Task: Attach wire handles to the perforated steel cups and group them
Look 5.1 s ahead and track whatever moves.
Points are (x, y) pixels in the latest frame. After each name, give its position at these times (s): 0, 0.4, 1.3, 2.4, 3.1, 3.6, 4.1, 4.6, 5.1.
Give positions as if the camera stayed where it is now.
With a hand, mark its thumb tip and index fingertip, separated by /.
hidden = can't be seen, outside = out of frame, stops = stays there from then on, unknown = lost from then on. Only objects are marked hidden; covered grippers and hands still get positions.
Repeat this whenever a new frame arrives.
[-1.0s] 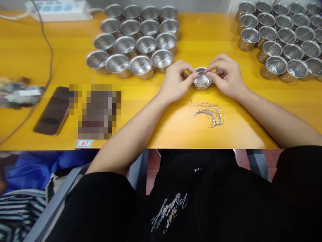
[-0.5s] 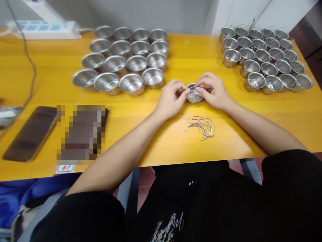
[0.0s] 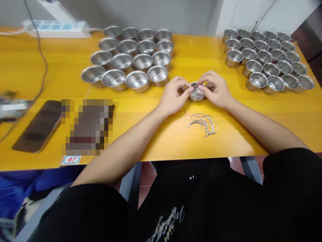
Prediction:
perforated steel cup: (196, 92) (197, 93) (194, 86) (193, 87) (194, 92) (193, 92) (190, 90) stops
curved wire handle: (196, 87) (197, 87) (201, 85) (200, 86) (201, 89) (201, 91) (198, 88) (196, 89) (195, 89)
left hand: (192, 92)/(191, 94) (193, 91)/(190, 88) (196, 87)/(193, 80) (200, 93)/(193, 81) (196, 105)/(193, 83) (197, 108)/(194, 84) (198, 103)/(190, 83) (198, 105)/(192, 79) (199, 107)/(195, 83)
right hand: (195, 90)/(198, 90) (193, 87)/(200, 89) (197, 87)/(204, 87) (197, 84)/(200, 85) (198, 87)/(203, 90) (196, 94)/(203, 96) (192, 85)/(200, 86) (191, 91)/(196, 88) (194, 94)/(195, 90)

